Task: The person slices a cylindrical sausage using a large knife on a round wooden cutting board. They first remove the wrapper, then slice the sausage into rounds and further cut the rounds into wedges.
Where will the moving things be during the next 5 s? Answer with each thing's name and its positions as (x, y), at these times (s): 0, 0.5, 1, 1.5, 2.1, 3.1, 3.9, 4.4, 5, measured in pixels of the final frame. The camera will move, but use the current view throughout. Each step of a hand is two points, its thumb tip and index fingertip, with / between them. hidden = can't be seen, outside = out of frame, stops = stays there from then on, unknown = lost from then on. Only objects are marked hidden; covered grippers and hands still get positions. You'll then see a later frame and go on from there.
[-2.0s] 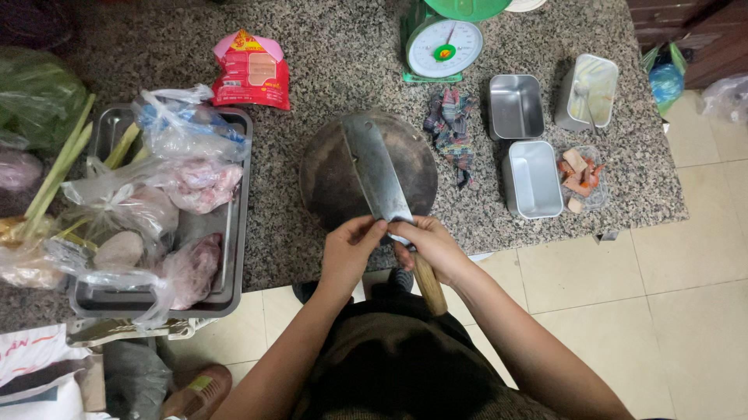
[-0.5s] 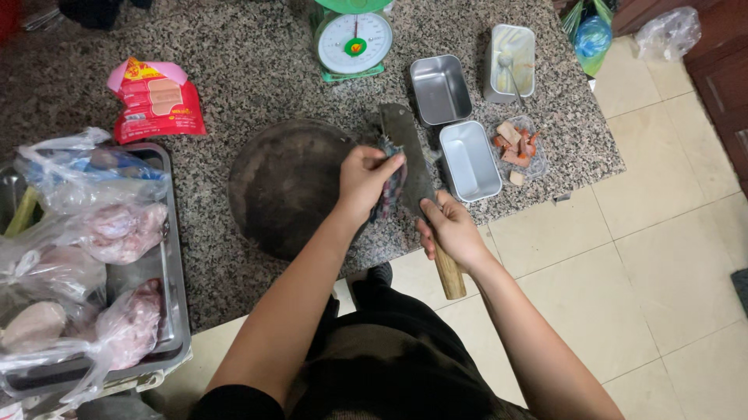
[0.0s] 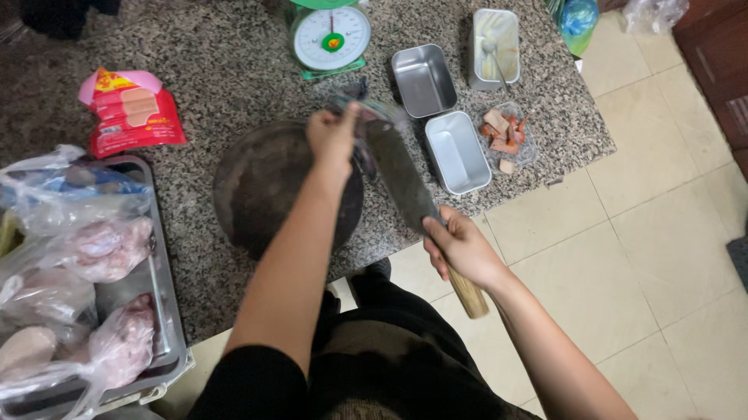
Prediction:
cleaver with wooden handle: (411, 198) (403, 170) (314, 197) (204, 231) (65, 327) outside outside outside outside
clear plastic food bag: (41, 309) (41, 309) (41, 309) (41, 309) (61, 299) (41, 317) (44, 317) (32, 330) (40, 323)
left hand: (354, 107)/(335, 115) (341, 149)/(350, 147) (286, 236)/(297, 238) (53, 355)/(47, 347) outside (10, 364)/outside outside outside outside
right hand: (425, 220)/(426, 231) (414, 222)/(413, 192) (345, 242)/(340, 212) (245, 275)/(245, 245) (97, 367)/(106, 360) outside outside (7, 311)/(8, 299) outside

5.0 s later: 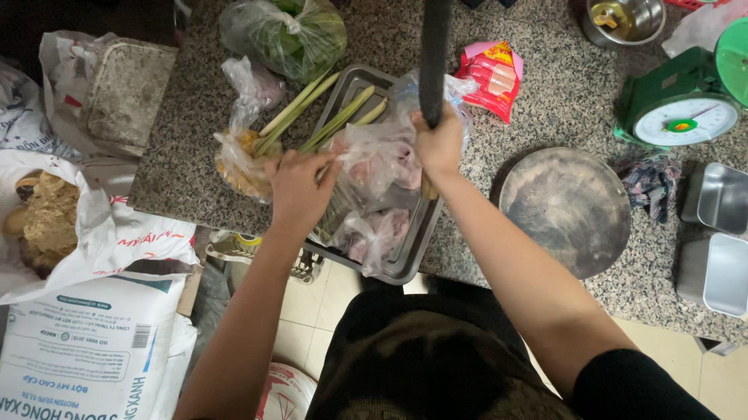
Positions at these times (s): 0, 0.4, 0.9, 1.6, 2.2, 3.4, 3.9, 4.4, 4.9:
cleaver with wooden handle: (432, 76) (383, 121) (399, 127) (349, 145) (372, 177) (380, 157) (397, 140) (562, 215) (645, 270)
clear plastic food bag: (362, 169) (349, 173) (350, 177) (332, 188) (345, 200) (330, 208) (339, 196) (353, 170) (353, 170)
leaf-wrapped sausage roll: (339, 210) (339, 210) (339, 210) hidden hidden (320, 172) (319, 155) (500, 187) (557, 223)
left hand: (338, 166)/(337, 161) (351, 124)/(351, 123) (346, 161)/(338, 143) (342, 194)/(340, 182) (336, 178)/(350, 163) (312, 207)/(320, 145) (335, 186)/(318, 123) (513, 214)/(513, 161) (577, 249)/(574, 203)
right hand: (415, 111)/(423, 104) (366, 163)/(373, 156) (380, 164)/(387, 160) (352, 197)/(356, 185) (368, 223)/(372, 211) (368, 190)/(367, 183) (384, 180)/(377, 167) (540, 235)/(539, 238) (630, 295)/(625, 295)

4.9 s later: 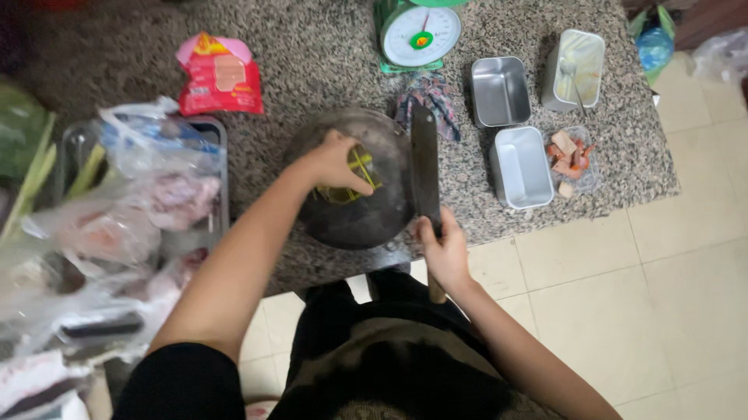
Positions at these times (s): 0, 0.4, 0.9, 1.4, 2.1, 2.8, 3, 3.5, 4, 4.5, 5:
cleaver with wooden handle: (427, 187) (398, 167) (362, 177) (360, 173) (360, 170) (360, 173) (360, 173) (360, 174) (360, 177) (360, 177) (347, 154)
left hand: (366, 196)/(356, 145) (362, 202)/(331, 143) (358, 202)/(323, 148) (342, 217)/(301, 164) (350, 197)/(323, 150) (349, 197)/(325, 151) (352, 200)/(327, 149) (360, 202)/(338, 153) (358, 201)/(338, 162) (357, 200)/(339, 162) (354, 194)/(339, 163)
right hand: (423, 219)/(420, 220) (406, 213)/(410, 194) (382, 224)/(388, 208) (380, 226)/(389, 213) (381, 222)/(388, 212) (380, 225)/(388, 215) (382, 224)/(389, 214) (386, 225)/(391, 217) (383, 225)/(388, 218) (386, 230)/(390, 216) (373, 204)/(373, 181)

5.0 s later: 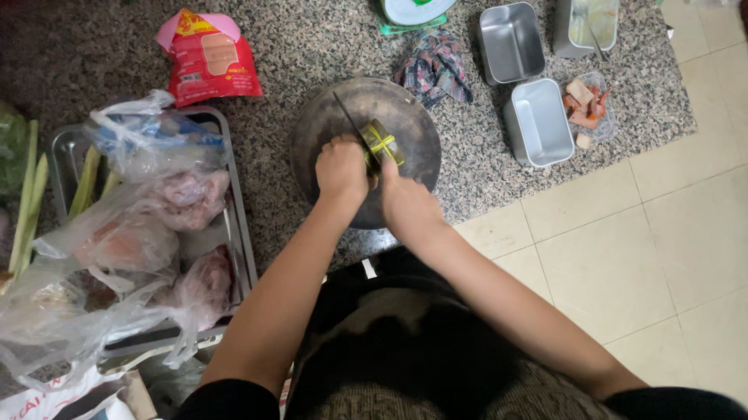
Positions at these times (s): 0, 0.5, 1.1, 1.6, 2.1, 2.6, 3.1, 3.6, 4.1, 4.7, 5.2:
cleaver with wooden handle: (362, 140) (366, 154) (377, 168) (379, 169) (382, 178) (448, 175) (450, 185) (425, 204) (423, 206) (492, 189) (457, 176)
leaf-wrapped sausage roll: (370, 149) (370, 157) (371, 156) (357, 155) (262, 154) (264, 140) stops
round pink sausage piece: hidden hidden hidden (380, 146) (380, 146) (380, 146) (400, 157) (377, 148) stops
banana leaf wrapper ring: hidden hidden hidden hidden hidden hidden (384, 142) (362, 140) (373, 142) (371, 109) (326, 27)
left hand: (367, 178)/(349, 147) (364, 181)/(348, 148) (371, 183)/(347, 147) (373, 177)/(348, 144) (290, 171)/(246, 130) (319, 157)/(329, 113) (379, 154)/(371, 149) (363, 147)/(359, 150) (355, 155)/(351, 161) (342, 120)/(341, 131) (362, 167)/(396, 113)
right hand: (394, 191)/(392, 166) (398, 199)/(396, 188) (399, 215)/(401, 199) (407, 220)/(410, 210) (402, 221)/(416, 217) (447, 213)/(459, 213) (449, 216)/(459, 217) (437, 218)/(439, 235) (432, 217)/(439, 239) (491, 207)/(492, 221) (458, 208)/(453, 199)

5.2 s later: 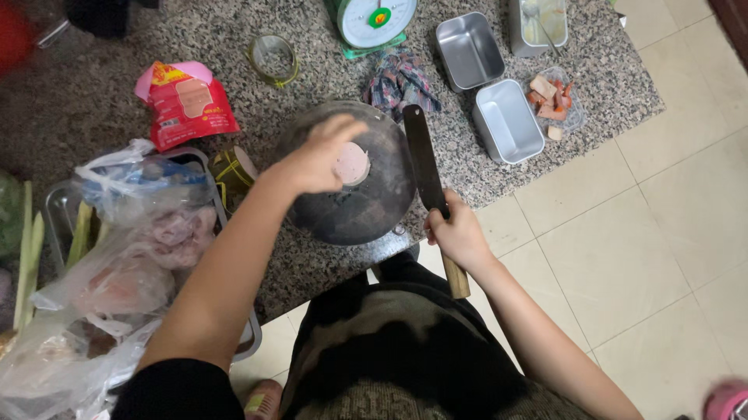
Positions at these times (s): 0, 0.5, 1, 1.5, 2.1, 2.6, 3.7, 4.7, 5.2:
cleaver with wooden handle: (429, 181) (413, 156) (401, 159) (370, 165) (370, 166) (372, 165) (367, 165) (358, 162) (376, 182)
left hand: (339, 181)/(365, 126) (366, 172)/(321, 147) (360, 189)/(339, 134) (367, 183)/(339, 138) (366, 176)/(330, 143) (345, 159)/(334, 155) (364, 179)/(341, 139) (363, 183)/(367, 158) (362, 183)/(365, 155)
right hand: (433, 212)/(428, 204) (418, 202)/(420, 197) (414, 206)/(419, 189) (397, 208)/(401, 194) (398, 210)/(401, 195) (397, 212)/(403, 198) (396, 210)/(399, 199) (382, 195)/(385, 188) (405, 223)/(406, 206)

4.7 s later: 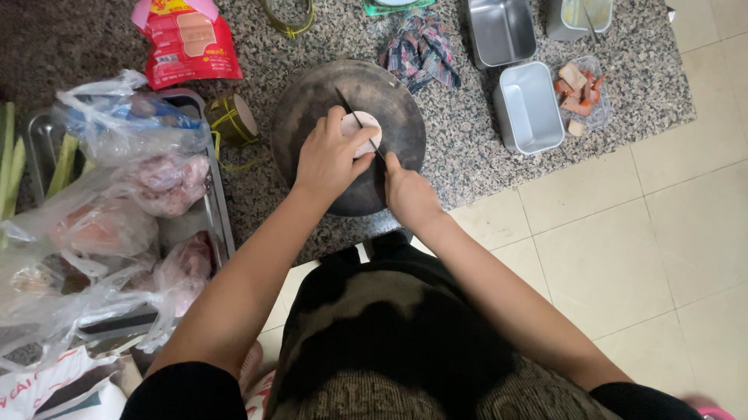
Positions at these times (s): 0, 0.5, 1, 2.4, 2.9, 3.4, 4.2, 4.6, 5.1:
cleaver with wooden handle: (366, 134) (382, 158) (402, 173) (373, 164) (371, 164) (368, 158) (362, 149) (361, 147) (370, 159)
left hand: (368, 158)/(375, 132) (367, 157)/(374, 128) (351, 136)/(334, 120) (348, 134)/(343, 118) (348, 134)/(336, 116) (347, 134)/(339, 132) (348, 136)/(339, 132) (343, 134)/(331, 125) (355, 151)/(330, 122)
right hand: (387, 172)/(392, 165) (408, 204)/(411, 187) (421, 225)/(429, 210) (397, 209)/(404, 205) (397, 210)/(400, 202) (397, 206)/(398, 182) (383, 188)/(388, 180) (385, 190)/(389, 177) (387, 194)/(393, 185)

